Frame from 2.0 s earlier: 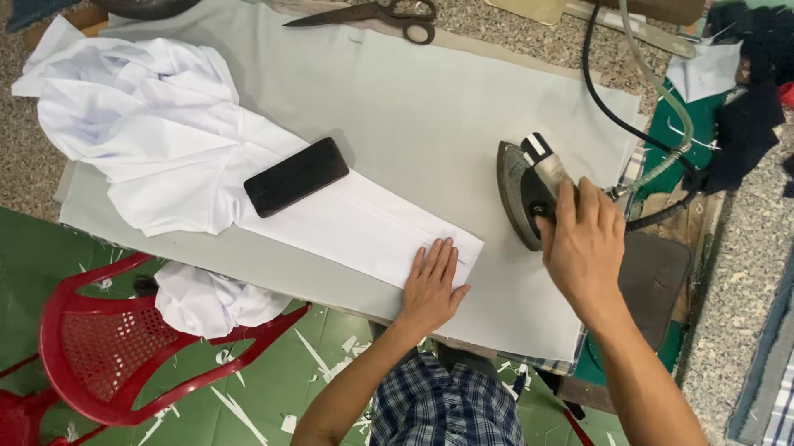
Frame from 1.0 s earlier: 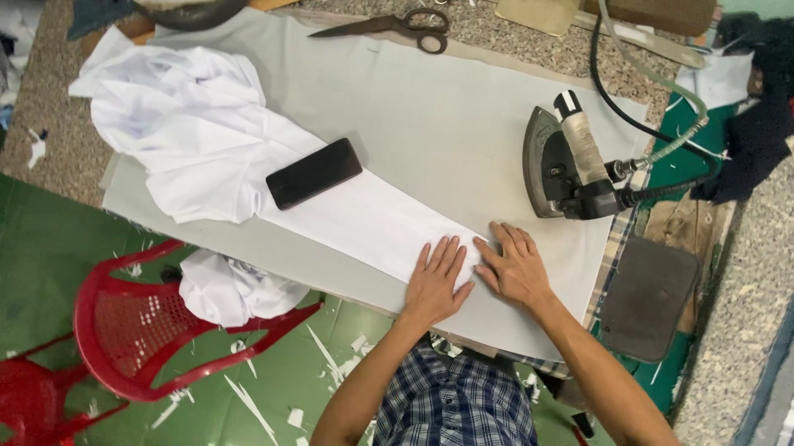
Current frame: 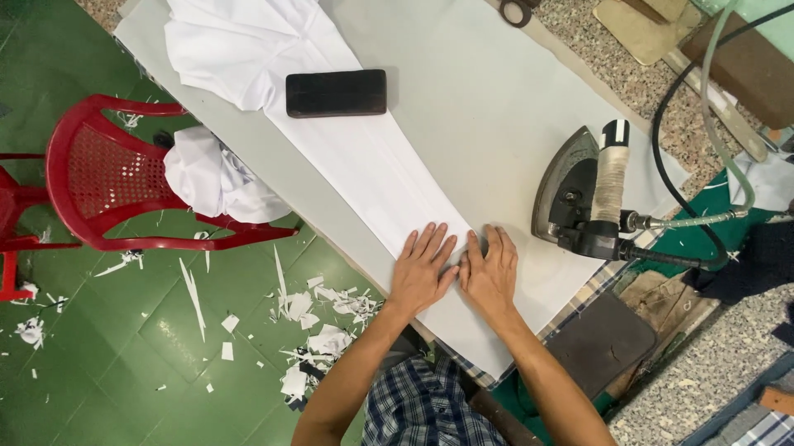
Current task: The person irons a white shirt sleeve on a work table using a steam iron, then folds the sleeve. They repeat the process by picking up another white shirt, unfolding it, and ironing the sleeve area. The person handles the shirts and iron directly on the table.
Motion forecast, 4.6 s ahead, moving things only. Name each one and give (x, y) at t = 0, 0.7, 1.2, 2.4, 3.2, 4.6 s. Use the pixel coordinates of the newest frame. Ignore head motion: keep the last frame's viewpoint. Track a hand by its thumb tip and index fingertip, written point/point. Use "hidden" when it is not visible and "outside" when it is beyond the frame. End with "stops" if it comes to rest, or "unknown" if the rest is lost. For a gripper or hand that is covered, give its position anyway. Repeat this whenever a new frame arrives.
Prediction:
steam iron: (586, 198) (585, 199) (419, 159) (415, 178) (455, 191) (484, 312)
left hand: (459, 267)/(457, 238) (459, 272)/(456, 237) (459, 270)/(454, 236) (455, 265)/(451, 237) (425, 272)/(435, 256) (427, 244)/(465, 240)
right hand: (466, 256)/(469, 234) (591, 196)/(631, 166) (385, 149)/(393, 119) (379, 154)/(402, 151) (422, 176)/(448, 170) (485, 300)/(512, 309)

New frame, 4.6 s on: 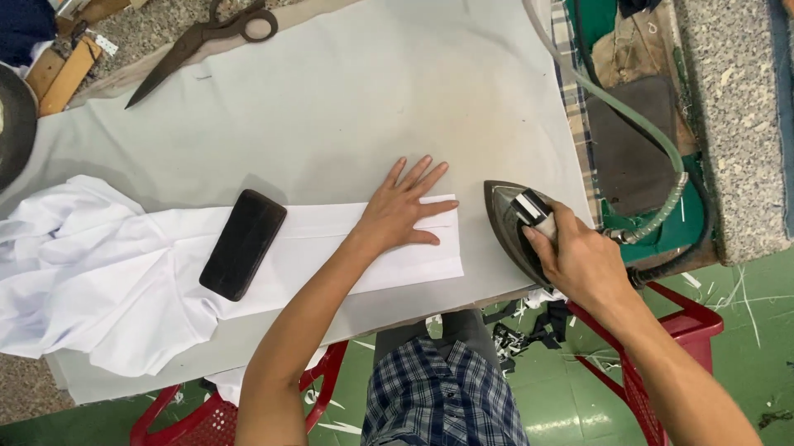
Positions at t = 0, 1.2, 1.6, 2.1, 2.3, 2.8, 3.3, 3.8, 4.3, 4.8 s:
steam iron: (536, 233) (494, 255) (496, 260) (499, 260) (496, 262) (498, 262) (497, 259) (544, 231) stops
black rectangular pressing block: (243, 244) (243, 244) (252, 232) (345, 245) (376, 234) (380, 233) (379, 233) (419, 205) (386, 137) (386, 137)
left hand: (437, 244)/(456, 206) (424, 255)/(451, 197) (277, 253)/(226, 222) (352, 273)/(346, 241) (387, 259)/(390, 229) (391, 254)/(396, 227) (393, 255)/(396, 227) (430, 225)/(436, 197) (448, 253)/(438, 228) (463, 255)/(445, 222)
right hand: (528, 233)/(552, 210) (478, 266)/(498, 250) (478, 267)/(501, 254) (476, 271)/(501, 253) (475, 272)/(500, 254) (478, 269)/(502, 253) (477, 269)/(503, 256) (538, 216)/(575, 207) stops

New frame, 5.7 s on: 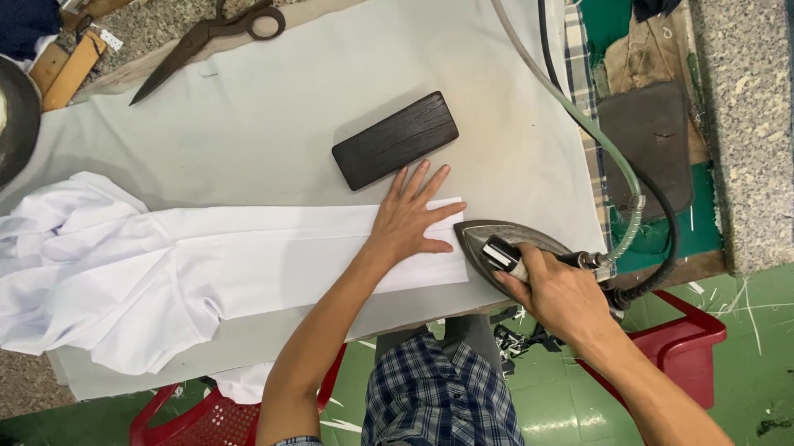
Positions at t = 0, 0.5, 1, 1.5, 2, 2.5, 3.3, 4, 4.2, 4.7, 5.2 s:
steam iron: (514, 258) (511, 256) (510, 255) (511, 251) (548, 185) (556, 187) (474, 215) (650, 157) (668, 156) stops
black rectangular pressing block: (395, 140) (395, 140) (383, 177) (395, 226) (432, 223) (340, 234) (338, 243) (470, 129) (470, 129) (466, 128) (482, 99)
left hand: (452, 253)/(465, 206) (454, 248)/(464, 204) (407, 199)/(411, 164) (417, 245)/(428, 217) (453, 240)/(468, 211) (358, 251)/(365, 210) (355, 263)/(353, 216) (543, 204)/(542, 171) (454, 233)/(434, 205) (294, 267)/(264, 239) (294, 264)/(264, 236)
right hand: (503, 277)/(521, 251) (492, 271)/(518, 254) (495, 272)/(520, 257) (493, 270)/(518, 257) (567, 219)/(597, 174) (542, 195)/(566, 158) (451, 245)/(470, 230) (693, 129)/(716, 114) (703, 208)/(720, 174) (435, 182)/(446, 143) (453, 152)/(465, 117)

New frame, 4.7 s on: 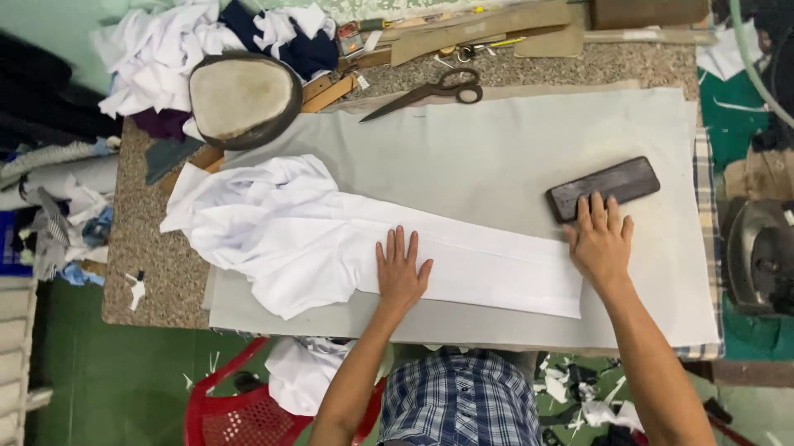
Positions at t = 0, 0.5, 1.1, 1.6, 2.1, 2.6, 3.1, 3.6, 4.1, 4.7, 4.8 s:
white long-sleeved shirt: (329, 242) (329, 242) (329, 242) (334, 238) (326, 244) (465, 226) (446, 204) (415, 215) (387, 202) (376, 210) (377, 207)
black rectangular pressing block: (603, 190) (617, 174) (639, 153) stops
left hand: (432, 260)/(415, 233) (430, 258)/(414, 231) (464, 308)/(461, 279) (328, 239)/(316, 221) (422, 240)/(404, 250) (594, 165)/(623, 172) (188, 159)/(222, 142) (316, 217)/(273, 205) (328, 202)/(310, 192) (351, 224)/(345, 210) (424, 250)/(416, 236)
right hand: (565, 225)/(581, 198) (583, 208)/(597, 185) (545, 232)/(552, 208) (508, 260)/(515, 250) (644, 211)/(644, 195) (495, 297)/(495, 260) (601, 216)/(600, 174) (603, 247)/(616, 238) (635, 262)/(637, 249) (574, 254)/(581, 240) (566, 269)/(589, 237)

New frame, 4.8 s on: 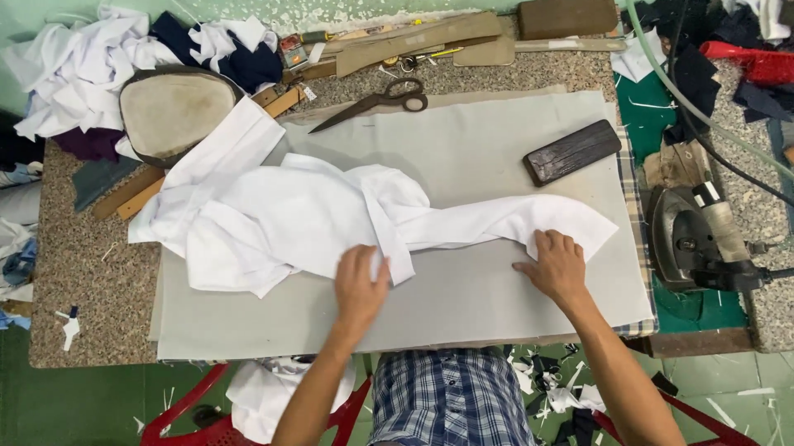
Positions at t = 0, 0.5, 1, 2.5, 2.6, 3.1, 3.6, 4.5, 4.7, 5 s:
white long-sleeved shirt: (335, 221) (317, 222) (339, 272) (324, 235) (326, 235) (319, 235) (315, 226) (182, 114) (239, 108) (301, 210)
left hand: (385, 260)/(376, 247) (302, 279)/(298, 266) (156, 204)/(134, 196) (336, 259)/(306, 234) (327, 260)/(315, 259) (340, 249)/(344, 244) (353, 239)/(353, 239) (3, 88)/(7, 93) unknown
right hand: (520, 266)/(538, 234) (574, 249)/(565, 237) (571, 245)/(570, 262) (566, 251)/(568, 252) (584, 252)/(583, 250) (595, 262)/(596, 259) (622, 261)/(613, 262) (473, 98)/(476, 98) (530, 99)/(528, 97) (559, 233)/(553, 229)

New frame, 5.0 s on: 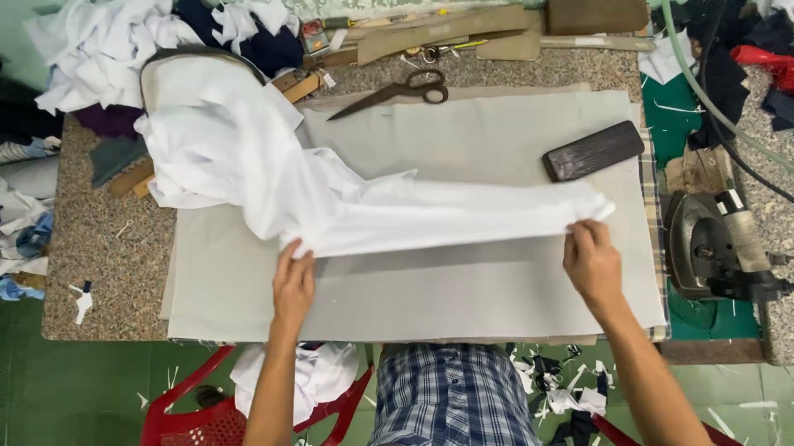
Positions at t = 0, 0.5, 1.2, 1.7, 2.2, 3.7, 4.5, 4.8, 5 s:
white long-sleeved shirt: (316, 192) (331, 205) (335, 207) (316, 196) (249, 167) (325, 225) stops
left hand: (306, 255)/(309, 250) (318, 292)/(321, 287) (332, 265)/(332, 268) (308, 274)/(317, 272) (96, 173)/(105, 179) (411, 308)/(423, 301) (592, 301)/(572, 270) (658, 229)/(620, 202) (688, 225)/(675, 197)
right hand: (576, 229)/(570, 224) (546, 295)/(542, 288) (548, 294)/(547, 284) (563, 271)/(564, 265) (475, 140)/(470, 144) (720, 233)/(759, 218) (713, 218)/(739, 217) (714, 228)/(742, 226) (717, 227)/(742, 225)

